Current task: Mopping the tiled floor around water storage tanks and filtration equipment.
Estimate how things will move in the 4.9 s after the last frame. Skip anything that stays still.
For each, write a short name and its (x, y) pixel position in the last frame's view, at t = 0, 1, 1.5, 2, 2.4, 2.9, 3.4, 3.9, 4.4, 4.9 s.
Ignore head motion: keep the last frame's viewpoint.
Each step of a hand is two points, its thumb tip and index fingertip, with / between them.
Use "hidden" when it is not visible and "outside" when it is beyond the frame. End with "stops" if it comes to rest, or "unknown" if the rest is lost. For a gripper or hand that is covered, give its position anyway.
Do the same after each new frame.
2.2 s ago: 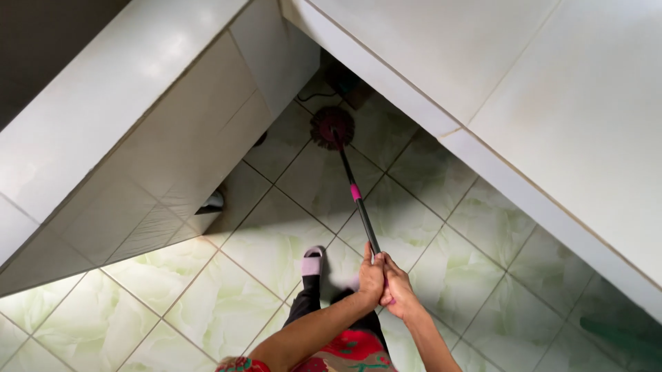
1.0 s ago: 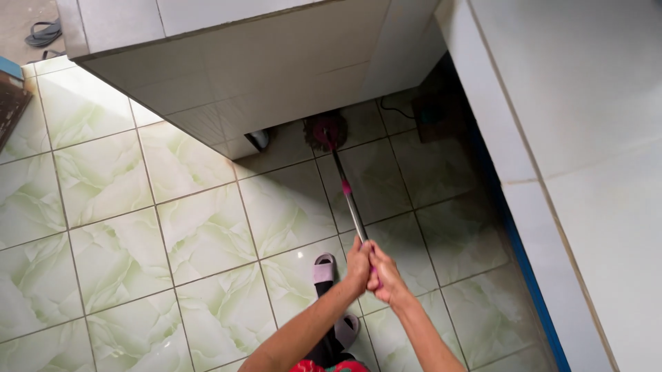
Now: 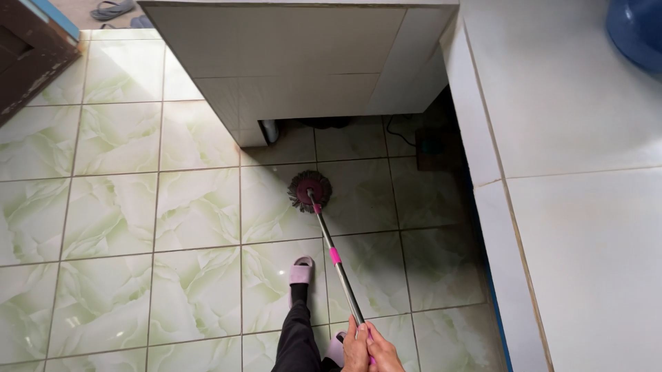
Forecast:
pink spin mop with metal handle: (335, 255) (309, 216) (294, 296) (212, 206) (161, 203) (140, 153) (126, 85) (118, 9) outside (74, 30)
left hand: (362, 322)/(351, 313) (336, 269)/(334, 262) (346, 343)/(352, 348) (251, 239)/(248, 239) (169, 252)/(181, 258) (156, 203)/(161, 194) (137, 133)/(147, 127) (120, 52)/(127, 50) (115, 41)/(120, 39) (95, 64)/(111, 73)
right hand: (369, 337)/(367, 323) (340, 277)/(335, 267) (355, 359)/(347, 344) (250, 246)/(246, 242) (181, 250)/(178, 249) (157, 196)/(149, 200) (140, 127)/(131, 128) (133, 55)/(125, 54) (127, 46)/(122, 47) (87, 58)/(83, 60)

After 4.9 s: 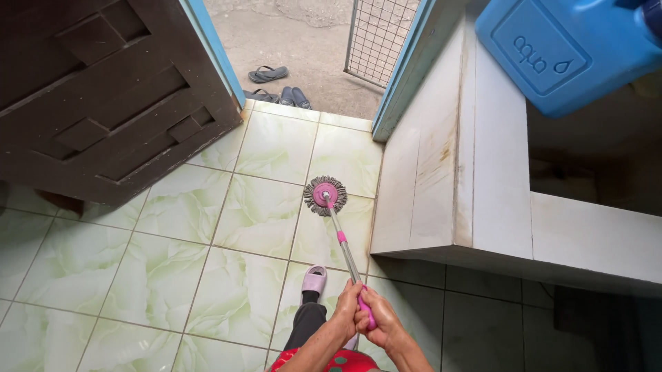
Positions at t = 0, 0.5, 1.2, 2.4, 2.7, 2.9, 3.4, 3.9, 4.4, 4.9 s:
pink spin mop with metal handle: (341, 237) (334, 182) (318, 175) (255, 125) (256, 146) (259, 192) (249, 256) (192, 185) (211, 248) (212, 284)
left hand: (356, 281)/(358, 280) (351, 221)/(349, 221) (333, 218)/(328, 210) (277, 156)/(274, 154) (281, 184)/(276, 180) (292, 228)/(285, 224) (290, 286)/(285, 281) (233, 209)/(227, 207) (256, 276)/(252, 273) (262, 303)/(259, 304)
right hand: (362, 289)/(356, 288) (355, 227)/(353, 219) (335, 220)/(332, 213) (273, 157)/(271, 155) (276, 183)/(276, 178) (291, 234)/(292, 223) (291, 295)/(287, 285) (224, 215)/(219, 211) (253, 284)/(253, 273) (267, 310)/(263, 298)

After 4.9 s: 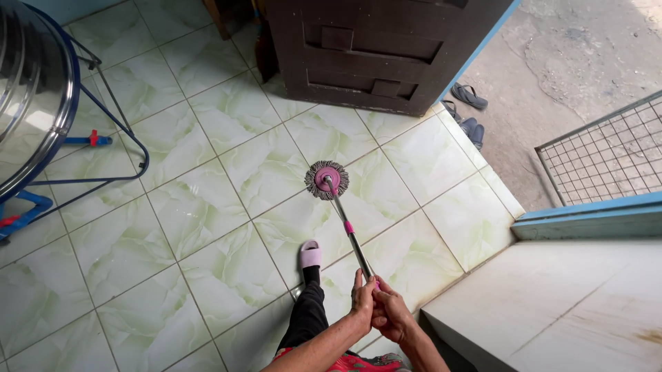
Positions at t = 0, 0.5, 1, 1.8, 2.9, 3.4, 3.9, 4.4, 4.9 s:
pink spin mop with metal handle: (349, 227) (324, 141) (327, 185) (294, 153) (229, 43) (222, 70) (210, 156) (179, 121) (127, 62)
left hand: (371, 278)/(359, 272) (345, 178)/(339, 176) (353, 227)/(343, 223) (329, 184)/(320, 186) (264, 64)/(256, 69) (258, 100)/(251, 103) (253, 176)/(264, 180) (223, 137)/(232, 139) (175, 83)/(183, 81)
right hand: (375, 288)/(373, 274) (345, 184)/(342, 175) (356, 232)/(353, 223) (331, 187)/(323, 183) (262, 57)/(257, 59) (248, 90)/(243, 91) (247, 176)/(244, 177) (213, 131)/(208, 132) (165, 70)/(162, 74)

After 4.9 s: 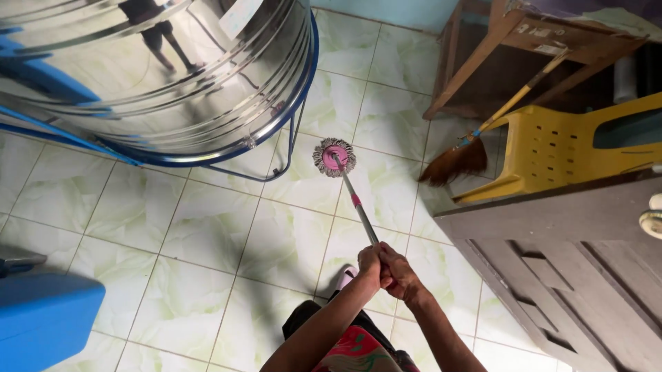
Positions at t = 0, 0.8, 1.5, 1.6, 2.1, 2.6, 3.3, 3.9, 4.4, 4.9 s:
pink spin mop with metal handle: (355, 200) (333, 103) (328, 156) (327, 178) (321, 213) (323, 205) (348, 186) (321, 353) (303, 316) (282, 262)
left hand: (375, 246)/(384, 253) (348, 143)/(352, 149) (344, 203)/(338, 196) (349, 229)/(342, 222) (348, 270)/(339, 259) (334, 262)/(328, 249) (353, 234)/(354, 228) outside outside (300, 303)/(307, 311)
right hand: (381, 251)/(374, 245) (349, 142)/(346, 138) (349, 207)/(349, 201) (354, 235)/(353, 228) (352, 277)/(346, 269) (335, 268)/(330, 259) (351, 242)/(354, 231) outside outside (290, 323)/(290, 310)

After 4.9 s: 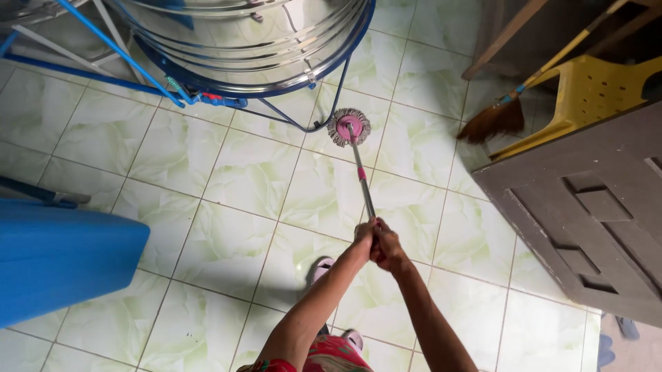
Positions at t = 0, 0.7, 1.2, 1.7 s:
pink spin mop with metal handle: (361, 175) (335, 280) (292, 199) (290, 217)
left hand: (375, 218)/(381, 226) (371, 331)/(385, 346) (321, 247)/(315, 241) (312, 270)/(303, 262)
right hand: (376, 225)/(373, 217) (380, 348)/(370, 336) (321, 256)/(317, 249) (311, 282)/(306, 277)

